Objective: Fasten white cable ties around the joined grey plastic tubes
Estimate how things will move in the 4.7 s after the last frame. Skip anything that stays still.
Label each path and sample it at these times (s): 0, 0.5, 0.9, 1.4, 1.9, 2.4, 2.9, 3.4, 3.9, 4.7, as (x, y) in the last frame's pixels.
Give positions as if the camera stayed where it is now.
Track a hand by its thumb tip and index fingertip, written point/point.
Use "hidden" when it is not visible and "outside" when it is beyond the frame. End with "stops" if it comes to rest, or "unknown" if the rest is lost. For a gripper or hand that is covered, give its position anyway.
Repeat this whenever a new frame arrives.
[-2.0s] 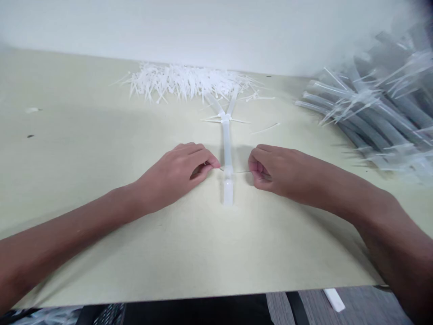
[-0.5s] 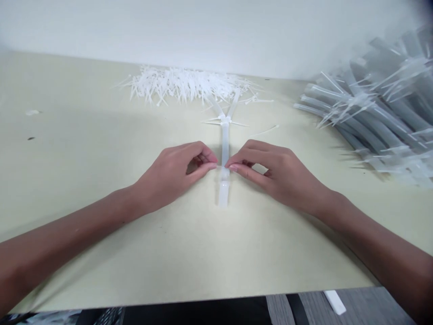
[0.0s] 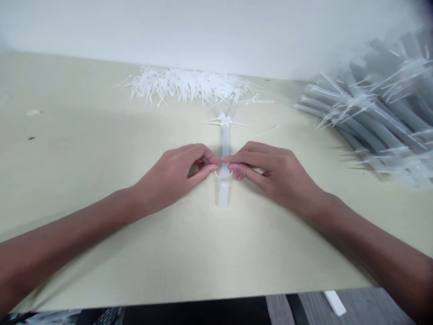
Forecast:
white cable tie: (225, 177) (225, 173) (227, 171) (225, 171) (223, 168) (220, 168) (219, 168) (219, 169) (217, 170) (215, 169)
left hand: (214, 166)/(213, 167) (214, 165)/(214, 165) (212, 167)/(218, 168) (212, 166)/(216, 167) (212, 166)/(216, 166) (213, 167)/(219, 162) (214, 166)/(219, 160) (215, 164)/(209, 168) (212, 165)/(210, 173) (208, 166)/(202, 175)
right hand: (236, 167)/(223, 168) (239, 166)/(221, 166) (236, 166)/(236, 163) (235, 162)/(232, 164) (232, 167)/(227, 167) (227, 169)/(224, 169) (224, 171)/(222, 167) (222, 170)/(219, 169) (225, 168)/(219, 167) (223, 173)/(216, 169)

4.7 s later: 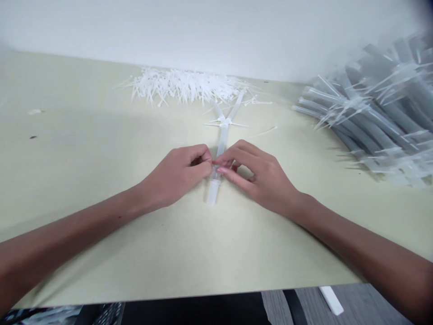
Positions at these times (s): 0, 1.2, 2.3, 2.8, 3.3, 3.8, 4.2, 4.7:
left hand: (208, 166)/(203, 174) (203, 163)/(201, 170) (202, 153)/(208, 158) (217, 173)/(214, 169) (215, 169)/(213, 168) stops
right hand: (224, 172)/(216, 168) (222, 171)/(223, 172) (230, 161)/(226, 163) (226, 174)/(227, 170) stops

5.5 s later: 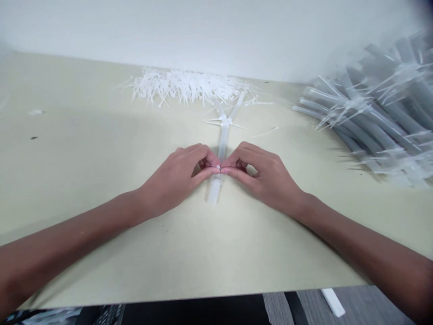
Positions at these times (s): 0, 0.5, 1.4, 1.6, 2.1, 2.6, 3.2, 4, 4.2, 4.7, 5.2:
right hand: (225, 173)/(226, 172) (226, 170)/(226, 170) (226, 169)/(220, 170) (226, 169)/(219, 170) (223, 168)/(222, 170) (225, 170)/(225, 171) (226, 169)/(225, 170) (225, 168)/(224, 169) (226, 169)/(224, 169) (227, 168)/(223, 168) (230, 166)/(226, 166)

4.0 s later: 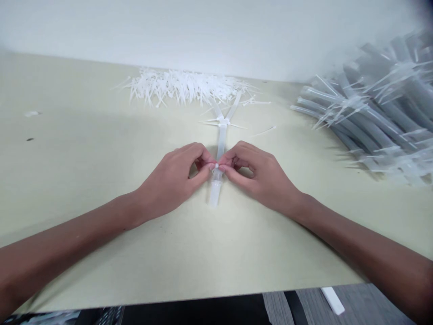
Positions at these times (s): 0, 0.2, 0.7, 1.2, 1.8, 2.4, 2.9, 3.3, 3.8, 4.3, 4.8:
white cable tie: (217, 169) (217, 169) (217, 169) (218, 174) (222, 175) (225, 180) (224, 175) (224, 174) (219, 172) stops
right hand: (223, 169)/(221, 169) (224, 169)/(222, 169) (225, 168)/(221, 168) (227, 166)/(224, 166) (229, 162)/(225, 164) (236, 163)/(225, 157) (239, 156)/(231, 153) (238, 164)/(229, 155) (231, 163)/(226, 154) (223, 169)/(218, 159) (222, 169)/(219, 160)

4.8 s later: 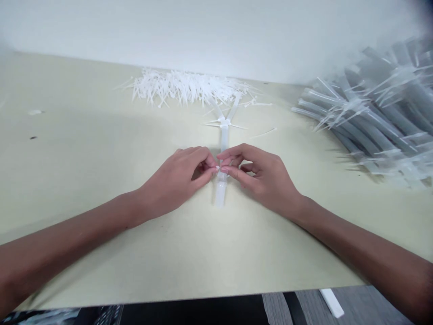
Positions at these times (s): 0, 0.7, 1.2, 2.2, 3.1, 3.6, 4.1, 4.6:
right hand: (224, 169)/(221, 160) (226, 169)/(221, 162) (225, 171)/(220, 162) (224, 171)/(219, 161) (224, 172)/(224, 168) (224, 173)/(220, 169) stops

